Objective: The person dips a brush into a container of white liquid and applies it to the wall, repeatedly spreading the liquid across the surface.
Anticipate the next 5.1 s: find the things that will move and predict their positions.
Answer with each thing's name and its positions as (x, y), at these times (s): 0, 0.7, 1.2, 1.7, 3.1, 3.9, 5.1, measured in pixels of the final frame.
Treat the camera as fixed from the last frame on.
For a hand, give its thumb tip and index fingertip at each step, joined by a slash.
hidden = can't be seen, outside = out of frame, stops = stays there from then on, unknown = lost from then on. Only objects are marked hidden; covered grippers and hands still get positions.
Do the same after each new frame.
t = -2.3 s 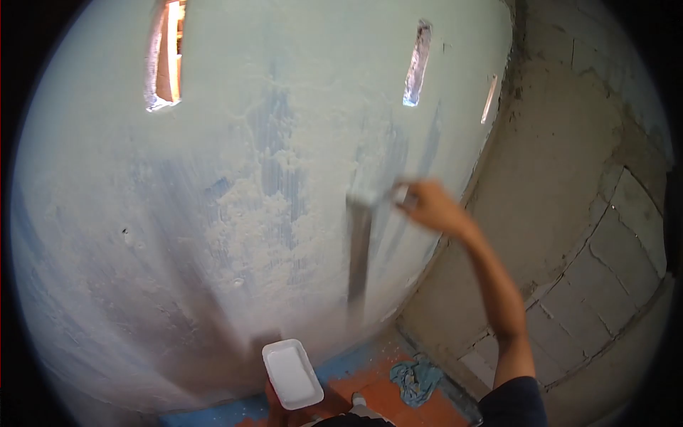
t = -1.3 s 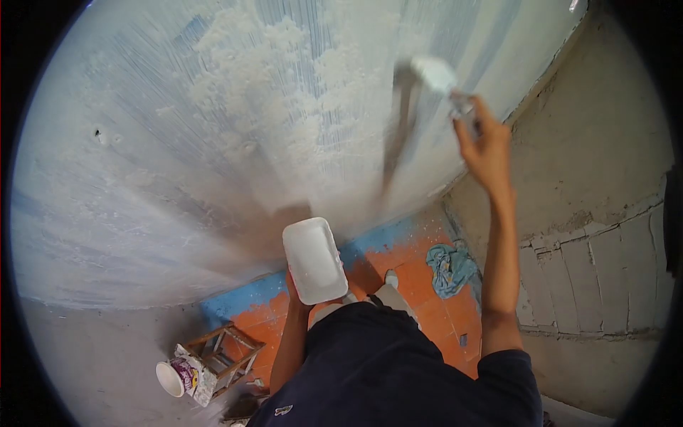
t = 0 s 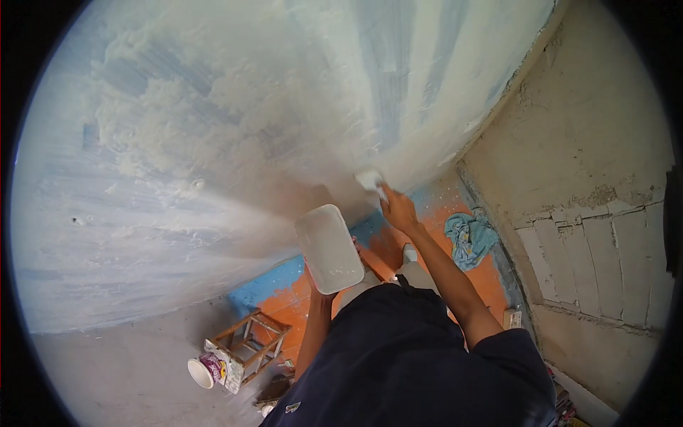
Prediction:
paint-covered brush: (376, 186) (445, 99) (426, 170) (464, 32) outside (462, 23) (399, 171)
pink and white rectangular paint container: (330, 249) (371, 225) (381, 223) (382, 215) (363, 212) (346, 223) (318, 253)
left hand: (303, 250)/(337, 230) (345, 223)/(368, 209) (355, 222)/(376, 207) (355, 219)/(375, 203) (333, 213)/(363, 200) (316, 222)/(345, 209) (289, 253)/(325, 238)
right hand: (385, 202)/(382, 185) (458, 121)/(451, 98) (430, 177)/(427, 159) (477, 64)/(474, 36) outside (490, 50)/(475, 23) (407, 187)/(403, 170)

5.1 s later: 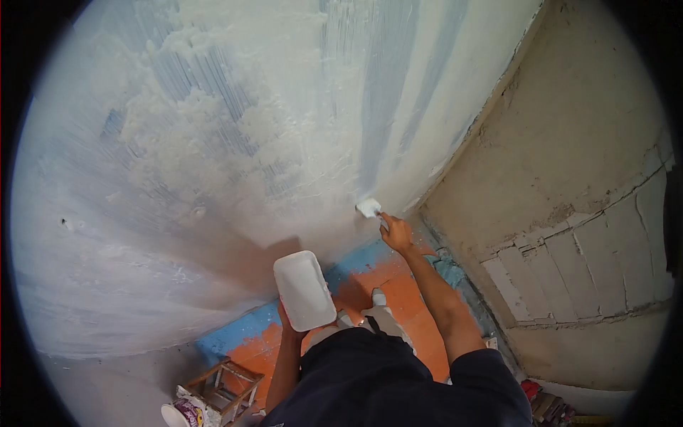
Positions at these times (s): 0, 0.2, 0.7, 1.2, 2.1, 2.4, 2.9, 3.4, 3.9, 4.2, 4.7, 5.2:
paint-covered brush: (375, 213) (373, 215) (423, 58) (420, 20) (367, 232) (417, 242) (465, 244) (495, 238) (486, 243) (480, 246) stops
pink and white rectangular paint container: (305, 290) (305, 289) (316, 277) (313, 280) (316, 284) (350, 259) (429, 250) (448, 251) (455, 257) (449, 255) (443, 257) (443, 259)
left hand: (277, 291)/(311, 276) (279, 287)/(310, 273) (290, 278)/(316, 266) (285, 279)/(308, 266) (288, 285)/(317, 267) (339, 256)/(368, 243) (399, 243)/(416, 234) (421, 248)/(430, 239) (430, 250)/(441, 240) (424, 248)/(437, 238) (419, 251)/(433, 242) (422, 253)/(434, 245)
right hand: (383, 228)/(379, 213) (381, 227)/(378, 213) (448, 78)/(441, 55) (432, 55)/(437, 30) (378, 245)/(374, 233) (427, 260)/(424, 244) (483, 254)/(476, 240) (510, 248)/(504, 238) (500, 248)/(494, 241) (493, 252)/(488, 245) (487, 255)/(482, 248) (493, 256)/(489, 250)

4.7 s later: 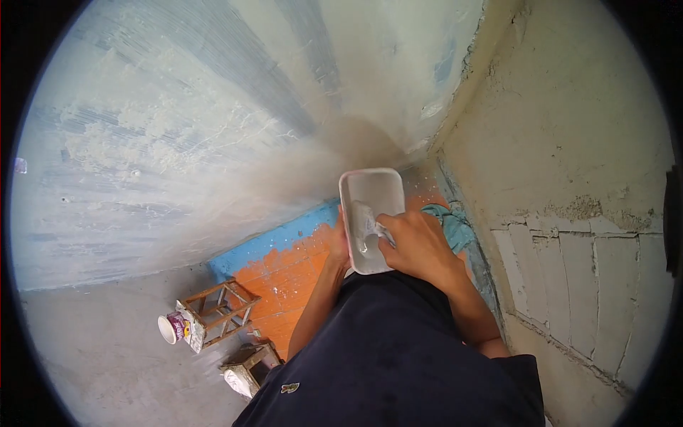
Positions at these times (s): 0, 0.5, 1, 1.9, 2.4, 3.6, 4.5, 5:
paint-covered brush: (374, 226) (382, 230) (392, 238) (408, 223) (389, 234) (397, 246) (379, 236) (397, 220)
pink and white rectangular paint container: (372, 220) (371, 223) (377, 226) (376, 232) (387, 228) (374, 223) (381, 219) (371, 226)
left hand: (338, 207)/(364, 199) (338, 211)/(364, 203) (341, 209)/(372, 202) (369, 216)/(385, 211) (352, 210)/(378, 205) (341, 207)/(369, 200) (345, 208)/(376, 198) (338, 214)/(365, 201)
right hand: (388, 239)/(387, 226) (398, 244)/(398, 233) (408, 249)/(405, 237) (425, 239)/(424, 226) (405, 243)/(403, 232) (426, 256)/(417, 245) (401, 249)/(393, 236) (419, 239)/(416, 220)

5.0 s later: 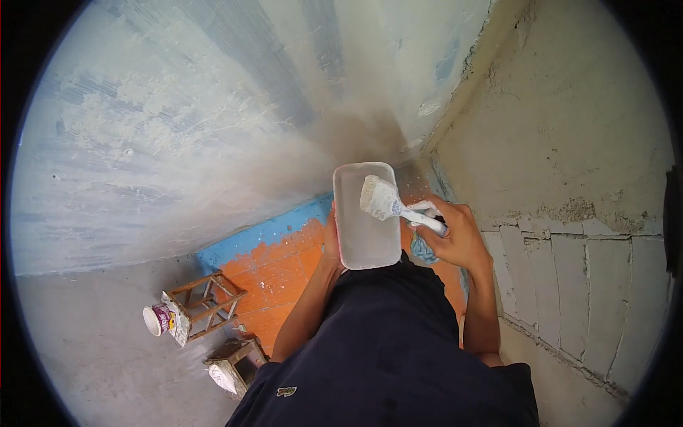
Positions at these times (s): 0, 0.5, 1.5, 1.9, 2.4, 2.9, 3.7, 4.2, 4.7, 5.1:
paint-covered brush: (397, 207) (389, 239) (387, 230) (384, 217) (400, 209) (369, 243) (332, 301) (331, 295) (360, 261) (399, 221)
pink and white rectangular paint container: (367, 216) (372, 233) (376, 216) (373, 206) (349, 225) (336, 233) (344, 263) (347, 265) (327, 260) (318, 248)
left hand: (334, 202)/(362, 191) (340, 207)/(366, 204) (341, 198)/(371, 195) (335, 197)/(369, 191) (317, 218)/(344, 208) (298, 222)/(326, 212) (310, 251)/(340, 246) (315, 253)/(348, 249) (292, 255)/(314, 243) (290, 248)/(314, 233)
right hand: (418, 227)/(416, 208) (420, 251)/(408, 235) (408, 243)/(404, 230) (401, 233)/(398, 219) (413, 229)/(417, 214) (388, 258)/(388, 246) (351, 311)/(347, 297) (350, 307)/(350, 296) (367, 284)/(374, 272) (404, 235)/(398, 237)

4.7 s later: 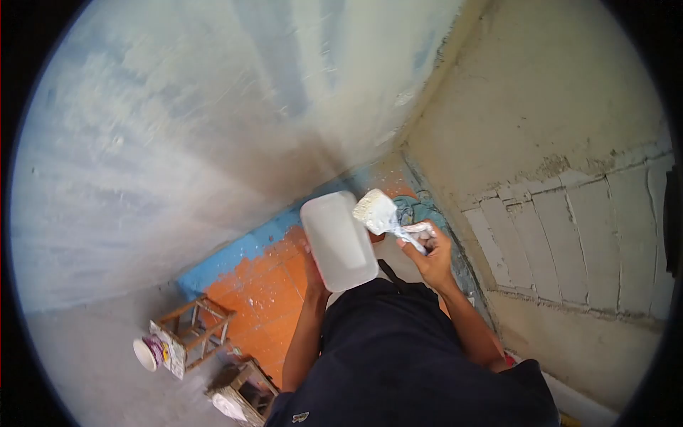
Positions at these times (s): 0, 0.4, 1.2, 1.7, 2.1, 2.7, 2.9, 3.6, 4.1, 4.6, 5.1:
paint-covered brush: (388, 222) (406, 190) (405, 139) (387, 143) (390, 104) (389, 111) (397, 95) (403, 58) (400, 76) (394, 113) (390, 84)
pink and white rectangular paint container: (339, 241) (328, 231) (369, 207) (353, 208) (345, 200) (350, 198) (348, 195) (334, 190) (345, 181) (342, 156) (326, 165)
left hand: (303, 242)/(323, 227) (300, 234)/(320, 218) (359, 198)/(372, 199) (347, 200)/(361, 205) (339, 193)/(352, 196) (343, 192)/(358, 192) (340, 187)/(356, 185) (312, 184)/(344, 175) (322, 175)/(351, 164) (321, 154)/(347, 138) (302, 168)/(327, 147)
right hand: (400, 243)/(403, 231) (414, 201)/(408, 205) (411, 143)/(407, 150) (388, 144)/(386, 151) (396, 111)/(391, 117) (394, 115)/(391, 121) (403, 100)/(397, 109) (409, 68)/(405, 78) (406, 81)/(403, 90) (394, 112)/(394, 118) (393, 93)/(390, 101)

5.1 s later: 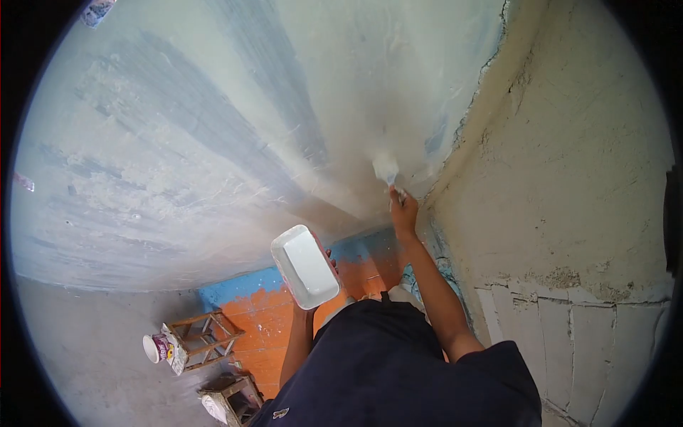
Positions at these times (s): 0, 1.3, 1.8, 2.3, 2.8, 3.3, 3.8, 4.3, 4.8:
paint-covered brush: (391, 178) (381, 190) (385, 174) (379, 176) (399, 228) (352, 254) (369, 263) (368, 233) (358, 223)
pink and white rectangular paint container: (305, 267) (289, 271) (300, 271) (321, 280) (324, 261) (304, 276) (307, 287) (327, 306) (335, 311)
left hand: (280, 270)/(311, 247) (265, 271)/(294, 251) (277, 271)/(306, 250) (306, 277)/(325, 261) (298, 257)/(327, 249) (285, 266)/(303, 265) (287, 276)/(307, 274) (316, 299)/(336, 292) (323, 305)/(342, 301)
right hand: (391, 190)/(390, 197) (381, 195)/(380, 203) (385, 186)/(382, 194) (386, 190)/(382, 195) (405, 240)/(397, 243) (352, 266)/(349, 265) (368, 273)/(364, 276) (370, 237)/(368, 242) (361, 230)/(357, 234)

